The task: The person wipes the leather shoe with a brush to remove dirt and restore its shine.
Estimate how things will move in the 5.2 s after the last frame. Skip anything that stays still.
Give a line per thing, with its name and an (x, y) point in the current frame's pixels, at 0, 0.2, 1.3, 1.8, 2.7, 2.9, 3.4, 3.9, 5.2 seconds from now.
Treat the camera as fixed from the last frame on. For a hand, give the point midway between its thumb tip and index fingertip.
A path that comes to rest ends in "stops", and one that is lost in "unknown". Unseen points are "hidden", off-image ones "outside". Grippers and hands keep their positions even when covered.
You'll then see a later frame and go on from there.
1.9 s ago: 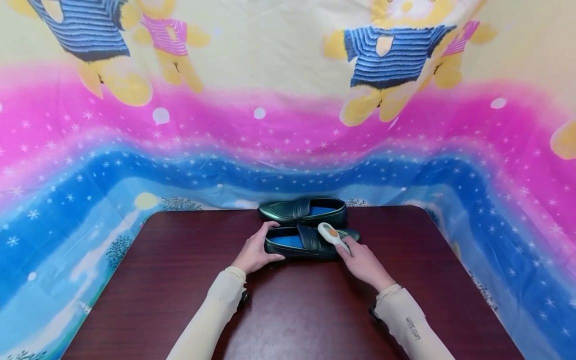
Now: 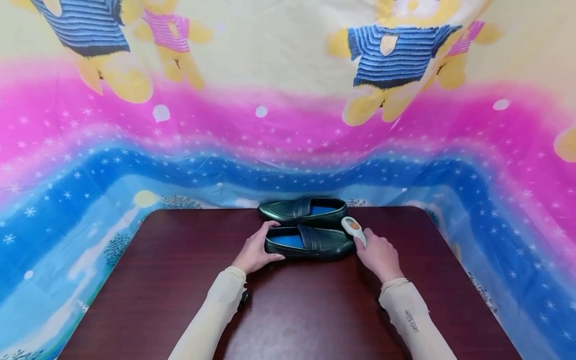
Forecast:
dark green leather loafer: (311, 243) (310, 243) (310, 243) (311, 243) (310, 243) (311, 243) (314, 254) (308, 263) (312, 267)
white shoe brush with orange button: (360, 238) (364, 236) (348, 231) (366, 233) (364, 235) (363, 235) (360, 232) stops
left hand: (285, 240) (284, 240) (284, 241) (285, 242) (275, 233) (273, 235) (271, 226) (272, 247) (276, 248)
right hand: (362, 239) (366, 239) (351, 235) (370, 236) (366, 239) (366, 238) stops

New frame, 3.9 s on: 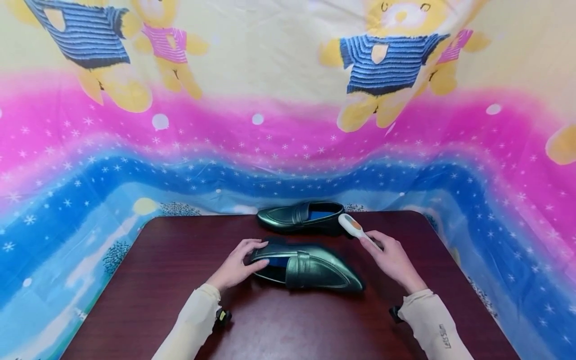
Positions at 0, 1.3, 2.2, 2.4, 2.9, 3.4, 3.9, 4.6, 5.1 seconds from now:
dark green leather loafer: (306, 268) (309, 272) (312, 250) (312, 249) (311, 248) (308, 254) (311, 251) (307, 257) (311, 252)
white shoe brush with orange button: (362, 235) (358, 234) (287, 261) (286, 261) (295, 255) (313, 246) (285, 265) (312, 253) (284, 273)
right hand: (364, 238) (360, 239) (288, 266) (286, 265) (296, 254) (314, 249) (287, 268) (315, 258) (286, 275)

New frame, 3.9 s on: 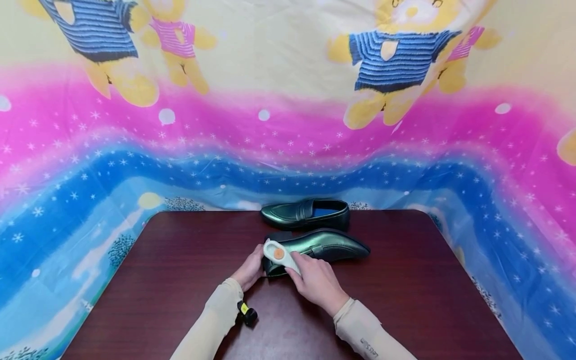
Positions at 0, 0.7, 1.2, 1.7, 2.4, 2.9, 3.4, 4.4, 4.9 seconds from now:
white shoe brush with orange button: (289, 262) (316, 250) (289, 269) (315, 264) (308, 253) (327, 240) (312, 251) (322, 253) (328, 255)
right hand: (292, 264) (319, 255) (290, 272) (317, 267) (310, 255) (328, 243) (315, 254) (324, 255) (330, 257)

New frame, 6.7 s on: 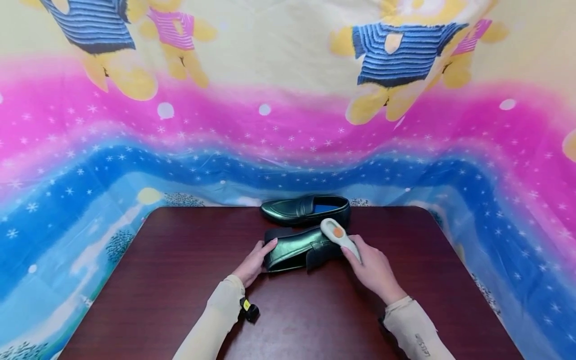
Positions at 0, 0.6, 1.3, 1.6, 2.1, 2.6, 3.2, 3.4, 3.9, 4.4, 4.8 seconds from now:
white shoe brush with orange button: (346, 242) (355, 250) (337, 248) (345, 250) (367, 251) (352, 238) (379, 252) (375, 248) (359, 249) (376, 256) (359, 253)
right hand: (348, 245) (356, 253) (339, 250) (347, 251) (370, 253) (354, 243) (380, 257) (375, 253) (361, 252) (377, 258) (363, 256)

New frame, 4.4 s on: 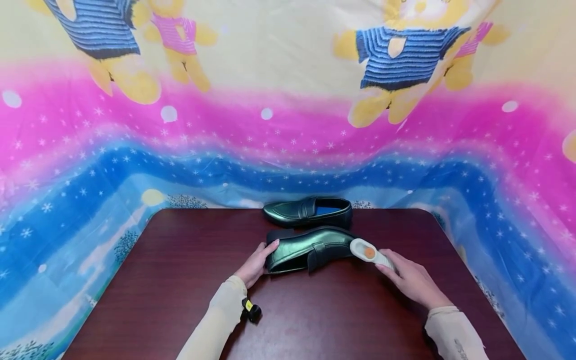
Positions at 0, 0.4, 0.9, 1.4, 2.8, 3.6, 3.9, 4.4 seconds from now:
white shoe brush with orange button: (379, 258) (362, 255) (389, 263) (370, 247) (390, 263) (399, 262) (402, 250) (404, 244)
right hand: (379, 260) (366, 258) (390, 264) (372, 252) (390, 270) (400, 269) (404, 255) (406, 249)

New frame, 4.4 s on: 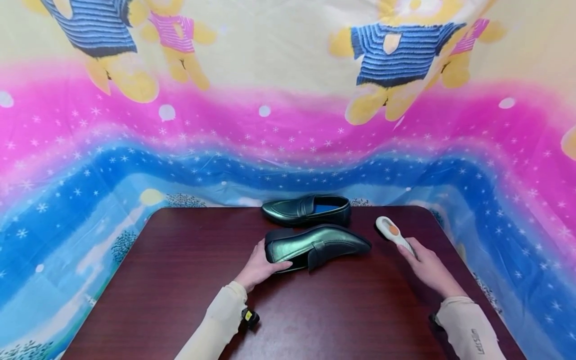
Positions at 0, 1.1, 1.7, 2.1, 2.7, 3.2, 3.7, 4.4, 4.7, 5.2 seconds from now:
dark green leather loafer: (316, 247) (316, 248) (316, 248) (317, 247) (315, 248) (312, 245) (278, 234) (214, 242) (196, 246) (176, 247)
left hand: (282, 250) (276, 251) (273, 253) (276, 253) (276, 251) (268, 245) (241, 257) (186, 271) (169, 271) (148, 272)
right hand: (403, 246) (409, 236) (408, 242) (409, 245) (374, 237) (336, 247) (299, 246) (232, 245) (210, 250) (177, 269)

